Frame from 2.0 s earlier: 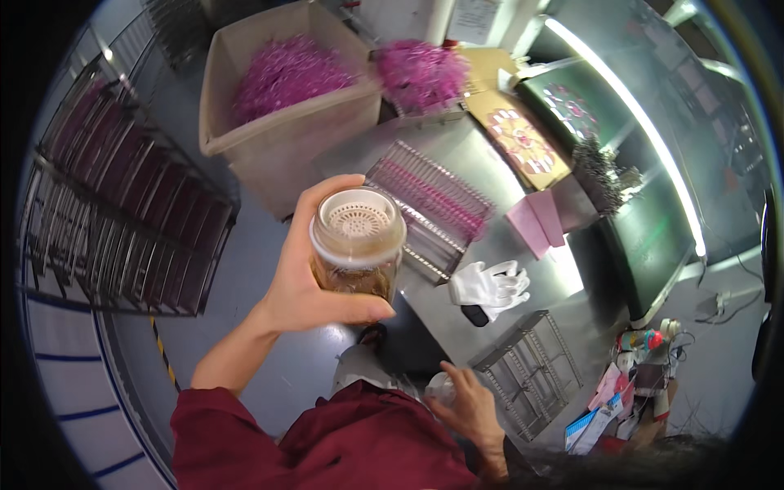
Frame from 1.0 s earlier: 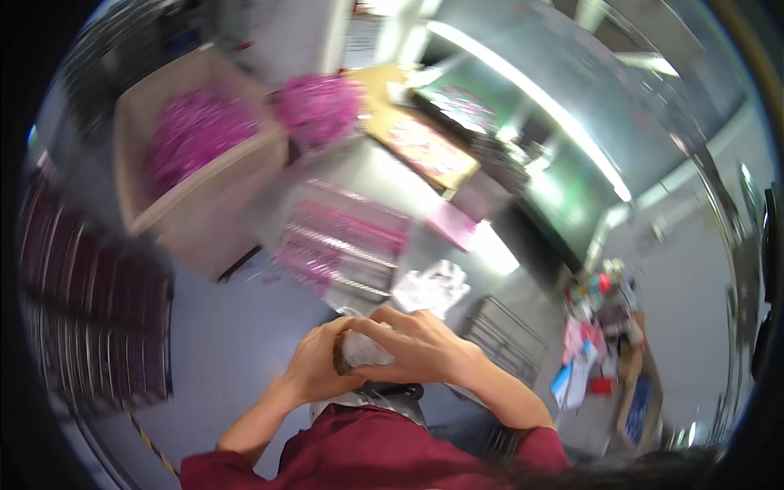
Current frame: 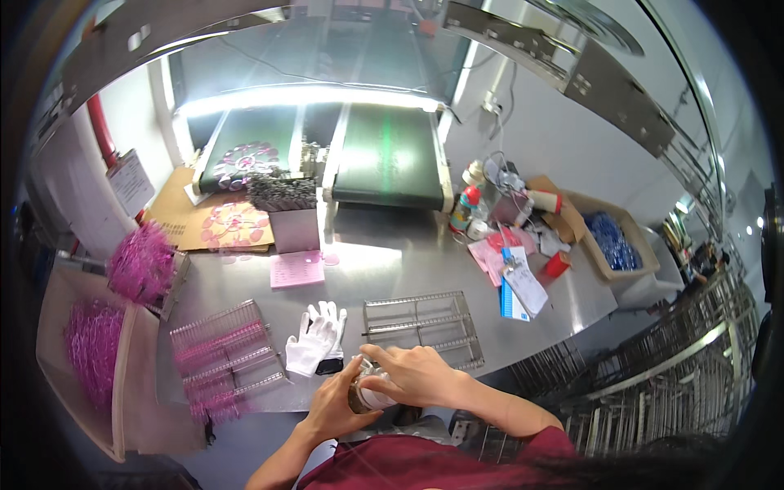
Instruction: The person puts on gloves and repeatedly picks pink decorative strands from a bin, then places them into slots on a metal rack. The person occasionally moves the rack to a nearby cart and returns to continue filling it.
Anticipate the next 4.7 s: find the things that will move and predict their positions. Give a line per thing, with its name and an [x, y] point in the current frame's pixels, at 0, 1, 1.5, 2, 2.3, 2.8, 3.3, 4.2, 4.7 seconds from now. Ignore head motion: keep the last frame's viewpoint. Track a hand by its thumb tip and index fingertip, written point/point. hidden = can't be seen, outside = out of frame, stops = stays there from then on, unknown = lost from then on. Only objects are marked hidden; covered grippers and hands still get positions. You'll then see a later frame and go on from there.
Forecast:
clear tea bottle: [366, 392] [407, 382] [481, 280] [490, 280] [493, 274] stops
translucent bottle lid: [375, 390] [413, 376] [493, 265] [499, 265] stops
white fabric glove: [311, 344] [311, 344] [311, 344] [311, 344] [311, 344] [312, 343] [318, 333] [265, 392] [262, 361]
left hand: [379, 412]/[357, 355] [409, 396]/[395, 358] [371, 403]/[369, 404] [355, 423]/[356, 439] [291, 422]/[295, 391] outside/[243, 463] [263, 422]/[265, 412] [283, 396]/[281, 379] [270, 334]/[281, 323]
right hand: [364, 386]/[366, 355] [401, 390]/[409, 358] [486, 269]/[494, 257] [491, 270]/[499, 247] [439, 284]/[451, 295] [319, 380]/[315, 363] [318, 345]/[326, 343] [285, 407]/[285, 401] [272, 421]/[273, 411]

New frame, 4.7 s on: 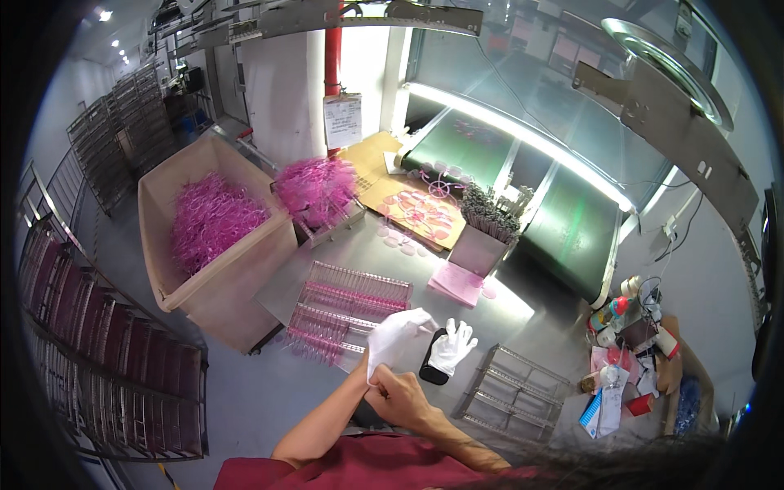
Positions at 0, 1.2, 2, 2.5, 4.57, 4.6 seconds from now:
white fabric glove: [452, 347] [450, 346] [434, 373] [400, 330] hidden hidden
left hand: [417, 321]/[430, 318] [420, 373]/[422, 373] [424, 385]/[425, 366] [397, 375]/[391, 383] [276, 350]/[278, 347] [267, 355]/[268, 356]
right hand: [369, 389]/[377, 382] [438, 367]/[442, 365] [422, 405]/[415, 382] [401, 329]/[403, 316] [448, 221]/[453, 218] [452, 220]/[456, 219]

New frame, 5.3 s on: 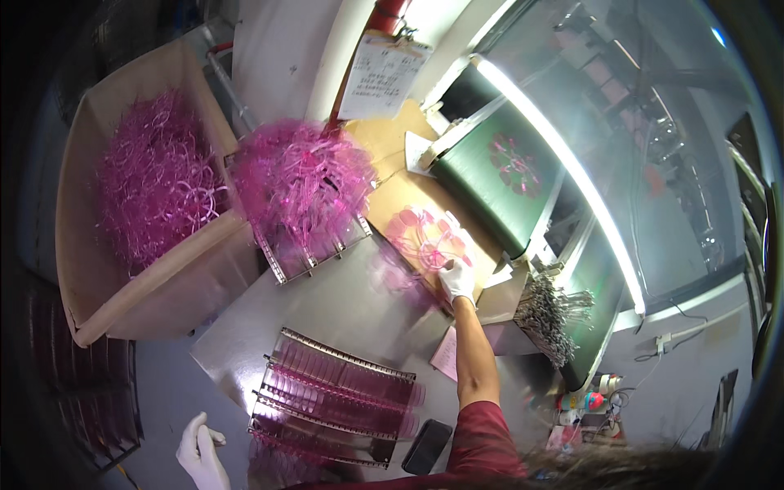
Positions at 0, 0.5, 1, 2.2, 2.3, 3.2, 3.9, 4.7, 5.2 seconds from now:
pink plastic lens sprue bunch: [429, 243] [337, 445] outside outside outside outside outside hidden hidden
left hand: [204, 430]/[203, 415] [304, 460]/[313, 417] outside/[301, 482] outside outside outside outside unknown
right hand: [443, 268]/[445, 268] [364, 445]/[368, 422] outside outside outside outside outside outside outside

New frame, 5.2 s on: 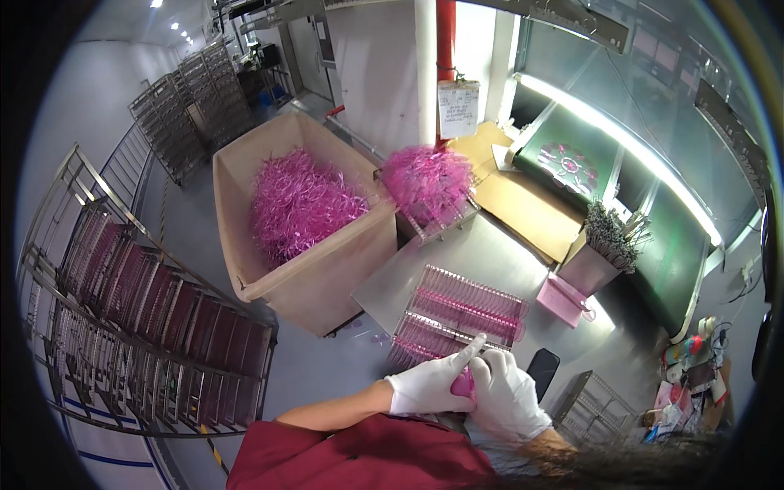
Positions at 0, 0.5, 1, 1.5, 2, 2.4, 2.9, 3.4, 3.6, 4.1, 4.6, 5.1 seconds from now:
stack of pink lenses: [464, 383] [458, 385] [472, 386] [373, 365] [367, 356] [349, 345] [352, 342] [488, 383] [512, 393] [470, 373] [486, 377] hidden
left hand: [469, 410]/[478, 330] [458, 404]/[473, 376] [466, 416]/[486, 382] [382, 366]/[388, 360] [372, 343]/[377, 346] [359, 337]/[358, 336] [367, 338]/[362, 330] [487, 421]/[480, 354] [499, 400]/[480, 354] [448, 387]/[464, 350] [477, 400]/[498, 364] [476, 401]/[503, 373]
right hand: [471, 392]/[475, 365] [465, 406]/[492, 362] [446, 422]/[463, 390] [457, 380]/[461, 359] [450, 393]/[455, 364] [449, 388]/[458, 360] [460, 392]/[473, 363] [459, 425]/[476, 385] [493, 413]/[505, 383] [460, 392]/[467, 369] [482, 397]/[496, 370] [486, 406]/[491, 400]

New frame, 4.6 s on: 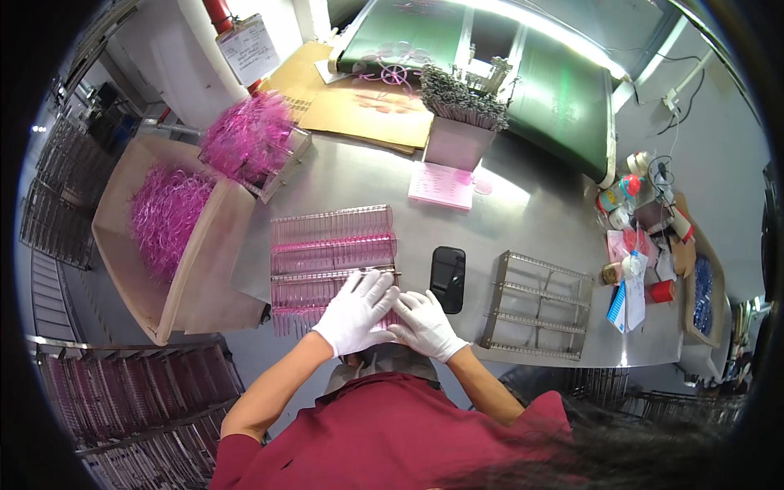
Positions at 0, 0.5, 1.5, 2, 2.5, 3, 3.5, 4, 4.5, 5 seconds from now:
metal slotted rack with pink lenses: [333, 267] [333, 267] hidden hidden [343, 263] [340, 273] [345, 261] [340, 250] [321, 246] [326, 246]
thin metal rod: hidden hidden hidden hidden hidden [222, 283] [224, 282] [238, 268] [255, 282] [258, 289]
left hand: [388, 335]/[390, 289] [388, 336]/[402, 295] [441, 89]/[439, 85] [415, 63]/[417, 51] [158, 235]/[168, 237] [206, 276]/[202, 267] [169, 249]/[176, 246] [189, 237]/[194, 239] [237, 279]/[252, 278] [230, 272]/[233, 274]
right hand: [394, 327]/[394, 294] [413, 329]/[414, 322] [438, 288]/[443, 282] [422, 293]/[431, 283] [389, 291]/[402, 277] [423, 309]/[428, 308] [441, 293]/[445, 287] [441, 274]/[445, 269] [431, 274]/[435, 286] [425, 289]/[434, 295]

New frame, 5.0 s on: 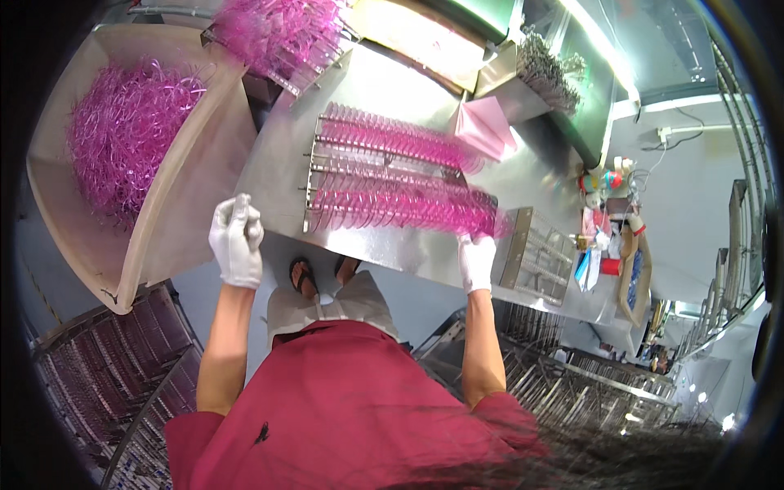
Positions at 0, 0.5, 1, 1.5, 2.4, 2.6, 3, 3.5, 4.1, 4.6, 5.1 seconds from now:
metal slotted rack with pink lenses: [398, 174] [394, 178] [370, 212] [375, 207] [133, 361] hidden hidden hidden hidden hidden hidden
left hand: [239, 198]/[243, 200] [296, 199]/[298, 193] [280, 236]/[281, 228] [301, 243]/[293, 225] [236, 407]/[239, 399] [236, 443]/[241, 436] [253, 422]/[258, 418] [262, 388]/[268, 383] [231, 429]/[237, 427] [158, 420]/[151, 425] [223, 428]/[193, 417]
right hand: [459, 229]/[464, 234] [453, 233]/[455, 227] [420, 279]/[419, 290] [412, 284]/[402, 285] [141, 366]/[113, 365] unknown

